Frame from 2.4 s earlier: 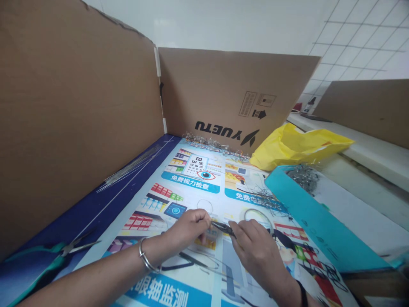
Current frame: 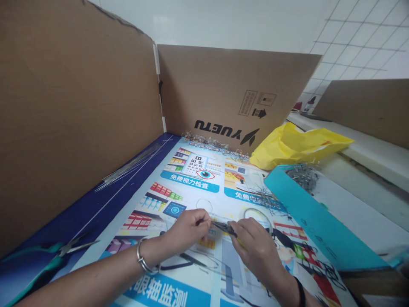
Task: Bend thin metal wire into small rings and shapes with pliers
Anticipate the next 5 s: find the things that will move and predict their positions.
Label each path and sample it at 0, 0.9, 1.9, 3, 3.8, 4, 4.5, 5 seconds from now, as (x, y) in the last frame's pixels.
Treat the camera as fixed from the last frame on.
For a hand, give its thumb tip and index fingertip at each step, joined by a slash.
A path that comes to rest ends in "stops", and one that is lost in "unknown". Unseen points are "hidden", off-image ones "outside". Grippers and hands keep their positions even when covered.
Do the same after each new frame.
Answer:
thin bent wire piece: (212, 222) (211, 225) (210, 225) (219, 237) (221, 241) (221, 242) (221, 242) (219, 235)
left hand: (207, 226)/(208, 231) (213, 226)/(209, 233) (209, 212)/(209, 221) (218, 237)/(217, 245) (222, 239)/(218, 248) (223, 239)/(217, 249) (223, 240)/(219, 245) (221, 228)/(214, 238)
right hand: (235, 233)/(229, 225) (235, 234)/(228, 226) (219, 238)/(225, 234) (227, 233)/(229, 232) (225, 235)/(222, 232) (225, 235)/(223, 233) (225, 235)/(223, 236) (224, 237)/(222, 232)

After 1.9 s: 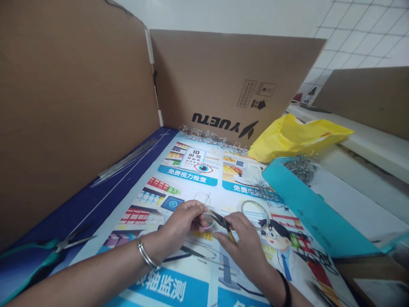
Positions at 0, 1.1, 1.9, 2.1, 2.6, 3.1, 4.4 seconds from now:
yellow-handled pliers: (225, 223) (231, 220) (230, 219) (231, 219) (232, 218) (229, 220) (228, 223)
thin bent wire piece: (208, 217) (216, 230) (219, 233) (219, 234) (219, 234) (217, 228) (216, 225)
left hand: (207, 206)/(207, 214) (216, 229)/(215, 237) (220, 231)/(216, 240) (221, 231)/(215, 241) (221, 232)/(217, 237) (219, 221)/(212, 230) (216, 216)/(214, 227)
right hand: (217, 230)/(223, 226) (224, 225)/(227, 224) (223, 228)/(220, 224) (222, 227)/(221, 225) (223, 227)/(221, 228) (221, 229)/(220, 224) (221, 230)/(222, 238)

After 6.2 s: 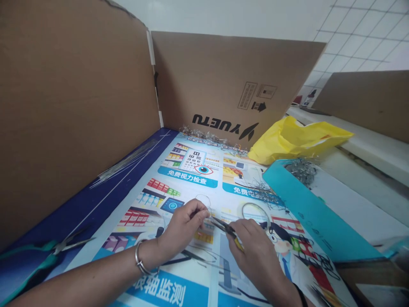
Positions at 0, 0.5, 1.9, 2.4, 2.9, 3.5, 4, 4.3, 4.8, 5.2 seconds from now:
left hand: (207, 211)/(206, 217) (207, 213)/(207, 220) (207, 214)/(206, 221) (208, 215)/(207, 221) (209, 217)/(207, 221) (209, 219)/(208, 223) (208, 220)/(208, 225) (208, 220)/(207, 224) (208, 222)/(207, 224) (206, 223)/(206, 224)

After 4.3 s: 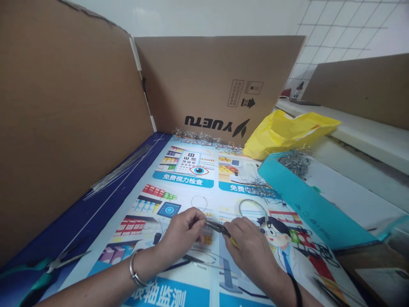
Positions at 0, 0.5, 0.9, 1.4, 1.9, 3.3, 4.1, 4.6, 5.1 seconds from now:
right hand: (229, 233)/(224, 231) (229, 233)/(224, 231) (230, 233)/(224, 230) (230, 234)/(224, 232) (230, 236)/(225, 234) (229, 237)/(225, 238) (223, 238)/(226, 242) (225, 239)/(224, 238) (229, 237)/(224, 237)

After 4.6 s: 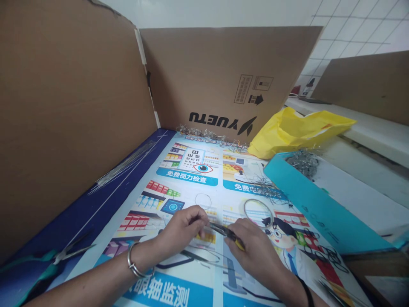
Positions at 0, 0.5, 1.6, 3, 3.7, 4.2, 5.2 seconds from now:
left hand: (205, 223)/(207, 226) (205, 224)/(207, 227) (209, 221)/(206, 224) (207, 223)/(204, 224) (211, 224)/(208, 231) (211, 223)/(207, 232) (208, 226)/(205, 235)
right hand: (230, 238)/(228, 238) (233, 237)/(229, 236) (228, 242)/(231, 249) (231, 241)/(228, 241) (227, 240)/(227, 243) (227, 239)/(226, 242) (233, 235)/(228, 236)

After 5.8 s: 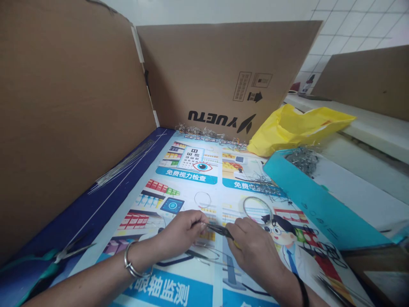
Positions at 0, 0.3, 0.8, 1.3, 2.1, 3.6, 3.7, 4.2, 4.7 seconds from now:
yellow-handled pliers: (226, 232) (226, 232) (226, 232) (226, 234) (226, 232) (226, 230) (226, 231) (227, 229) (217, 229)
thin bent wire piece: (208, 223) (208, 223) (208, 223) (207, 223) (208, 224) (208, 218) (208, 219) (195, 213) (182, 202)
left hand: (206, 224)/(204, 234) (204, 224)/(203, 234) (204, 225)/(203, 234) (205, 224)/(205, 231) (206, 225)/(204, 233) (207, 219)/(207, 225) (206, 219)/(204, 227) (196, 202)/(192, 210) (183, 189)/(182, 197)
right hand: (232, 234)/(229, 236) (232, 236)/(229, 237) (230, 236)/(228, 237) (225, 241)/(231, 249) (232, 235)/(228, 235) (227, 236)/(229, 241) (227, 236)/(229, 242) (227, 236)/(225, 229) (221, 234)/(221, 233)

